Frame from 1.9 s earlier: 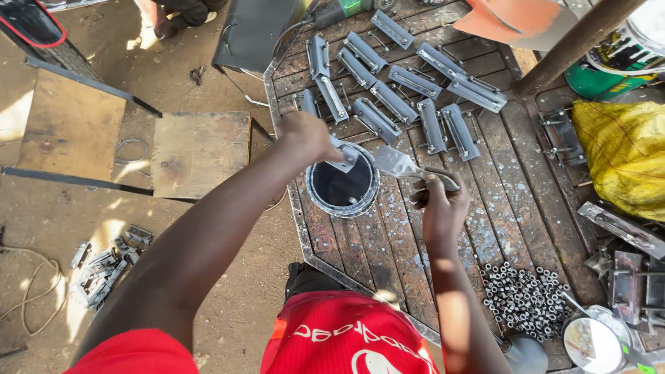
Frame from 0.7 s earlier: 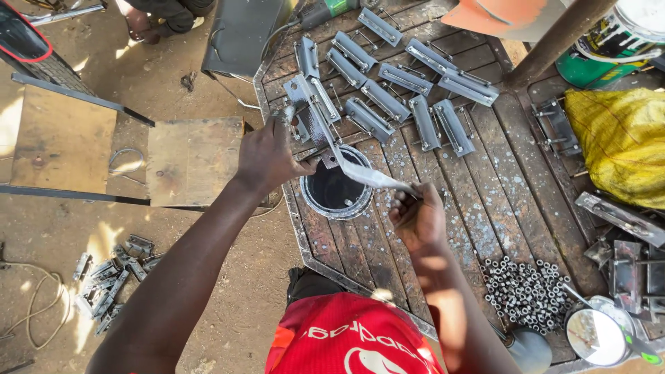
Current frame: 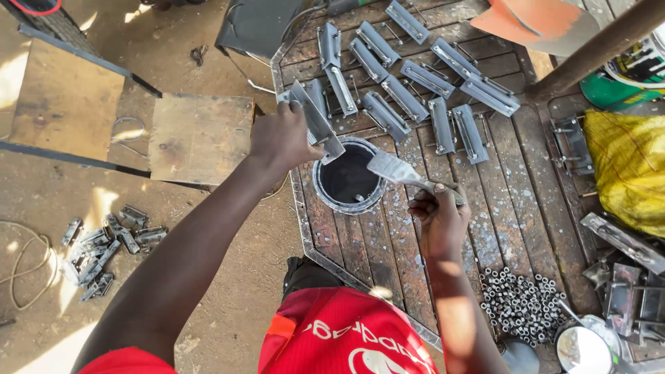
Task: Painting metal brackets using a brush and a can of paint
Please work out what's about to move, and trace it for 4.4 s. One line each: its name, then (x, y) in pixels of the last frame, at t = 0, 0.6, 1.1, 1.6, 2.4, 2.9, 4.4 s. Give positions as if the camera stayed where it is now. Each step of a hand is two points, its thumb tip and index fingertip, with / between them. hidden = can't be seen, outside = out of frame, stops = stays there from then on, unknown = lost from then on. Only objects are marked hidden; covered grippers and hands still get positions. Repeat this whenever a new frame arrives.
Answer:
paintbrush coated in grey paint: (407, 176) (374, 169) (371, 164) stops
grey painted angle bracket: (316, 122) (329, 149) (300, 173) (347, 216) (410, 193) (425, 194) (429, 204)
U-shaped bolt clamp: hidden (443, 218) (443, 218) (447, 212) (467, 215) (461, 211) (434, 205)
left hand: (323, 149)/(292, 112) (335, 154)/(288, 144) (312, 159)/(279, 175) (333, 193)/(332, 236) (394, 165)/(391, 209) (414, 168)/(406, 213) (406, 167)/(411, 214)
right hand: (438, 187)/(435, 190) (394, 189)/(389, 174) (373, 196)/(365, 180) (436, 223)/(453, 227) (460, 221)/(453, 210) (449, 224)/(445, 213) (426, 226)/(441, 206)

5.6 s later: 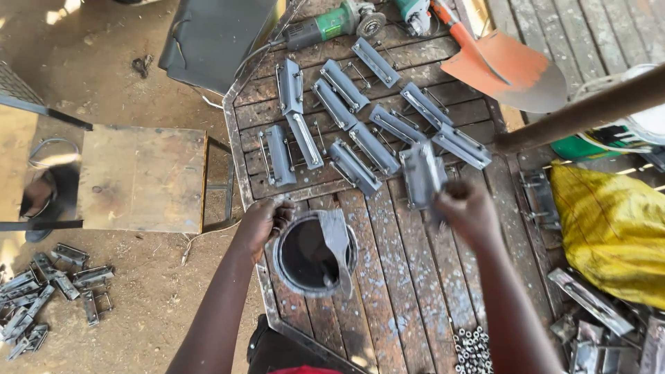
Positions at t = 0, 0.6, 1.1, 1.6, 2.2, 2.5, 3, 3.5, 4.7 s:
open can of grey paint: (315, 253) (315, 253) (315, 253) (315, 253) (315, 253) (315, 253) (315, 253) (315, 253) (308, 239)
grey painted angle bracket: (421, 175) (408, 47) (414, 63) stops
bare steel angle bracket: (590, 301) (590, 301) (590, 301) (590, 301) (584, 294) (578, 294) (400, 275) (358, 306) (377, 305)
U-shaped bolt clamp: (427, 173) (402, 51) (410, 63) stops
U-shaped bolt clamp: (592, 300) (592, 300) (592, 300) (592, 300) (584, 293) (577, 292) (401, 280) (360, 303) (384, 309)
left hand: (282, 200)/(293, 205) (276, 183)/(290, 184) (283, 186)/(292, 192) (360, 292)/(358, 278) (410, 319)/(405, 312) (405, 293)/(402, 289) (404, 288)/(402, 287) (348, 301)/(347, 295) (291, 257)/(280, 252)
right hand: (428, 203)/(438, 195) (415, 60)/(430, 50) (424, 176)/(425, 173) (401, 305)/(406, 297) (587, 312)/(625, 298) (590, 308)/(606, 294) (406, 311)/(415, 290) (378, 317)/(374, 329) (359, 315)/(374, 307)

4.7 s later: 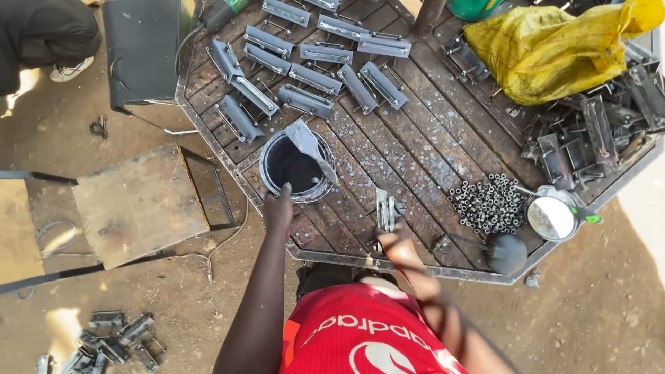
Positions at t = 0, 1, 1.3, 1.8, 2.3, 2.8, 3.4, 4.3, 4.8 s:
paintbrush coated in grey paint: (311, 150) (501, 127) (510, 124) (508, 125) (508, 125) (508, 125) (508, 125) (525, 101) (479, 125)
open can of grey paint: (296, 166) (469, 135) (476, 133) stops
bare steel angle bracket: (384, 213) (481, 220) (477, 216) (437, 196) (436, 193) (394, 195) (437, 192) (418, 135) (414, 128)
U-shaped bolt clamp: (391, 213) (482, 221) (478, 218) (440, 199) (439, 197) (433, 200) (432, 197) stops
left hand: (289, 187)/(280, 194) (451, 146)/(436, 149) (466, 142)/(448, 147) (433, 201)/(428, 200) (432, 198)/(425, 196) (394, 193)/(394, 191) (423, 212)/(423, 209) (403, 149)/(405, 151) (400, 146)/(402, 149)
right hand: (371, 223)/(382, 215) (475, 243)/(487, 240) (472, 239)/(480, 237) (435, 213)/(434, 214) (428, 216)/(427, 213) (417, 214)/(430, 203) (453, 178)/(458, 178) (528, 116)/(533, 102) (481, 128)/(474, 120)

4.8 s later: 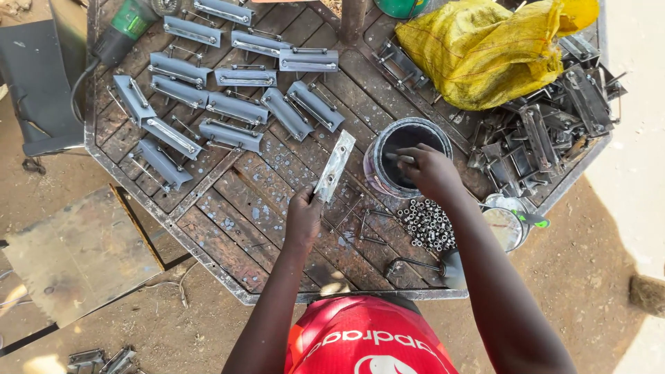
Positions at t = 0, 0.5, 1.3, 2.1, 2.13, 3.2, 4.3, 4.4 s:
paintbrush coated in grey paint: (401, 158) (400, 150) (440, 149) (453, 153) (455, 152) (420, 148) (402, 143) (405, 141)
bare steel angle bracket: (334, 167) (326, 170) (338, 174) (357, 167) (361, 165) (366, 170) (345, 158) (346, 160)
left hand: (320, 189)/(325, 189) (311, 191)/(315, 189) (313, 191)/(321, 196) (329, 176)/(339, 181) (332, 174)/(341, 179) (342, 167)/(354, 177) (304, 173)/(318, 181) (304, 173)/(317, 180)
right hand: (401, 164)/(396, 152) (397, 150)/(402, 152) (468, 147)/(458, 153) (493, 146)/(482, 153) (495, 145)/(483, 152) (454, 131)/(447, 139) (399, 149)/(403, 148) (405, 142)/(406, 143)

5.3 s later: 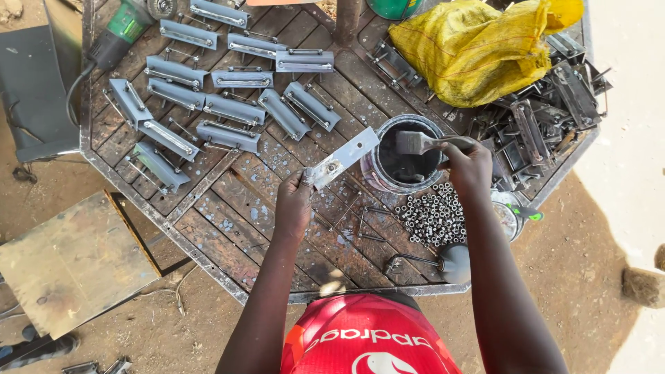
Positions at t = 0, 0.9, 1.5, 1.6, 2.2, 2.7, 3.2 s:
paintbrush coated in grey paint: (428, 143) (441, 149) (446, 148) (449, 149) (451, 151) (459, 149) (408, 146)
bare steel angle bracket: (344, 159) (354, 166) (355, 167) (355, 168) (357, 170) (370, 159) (368, 160)
left hand: (307, 172)/(319, 172) (319, 174)/(329, 178) (322, 174)/(333, 183) (325, 174)/(335, 184) (327, 173)/(336, 189) (343, 168)/(353, 177) (355, 155)/(365, 167)
right hand: (445, 145)/(441, 139) (455, 149)/(455, 147) (464, 151)/(462, 148) (465, 150)/(463, 148) (473, 150)/(473, 149) (492, 141)/(486, 144) (440, 128)/(437, 130)

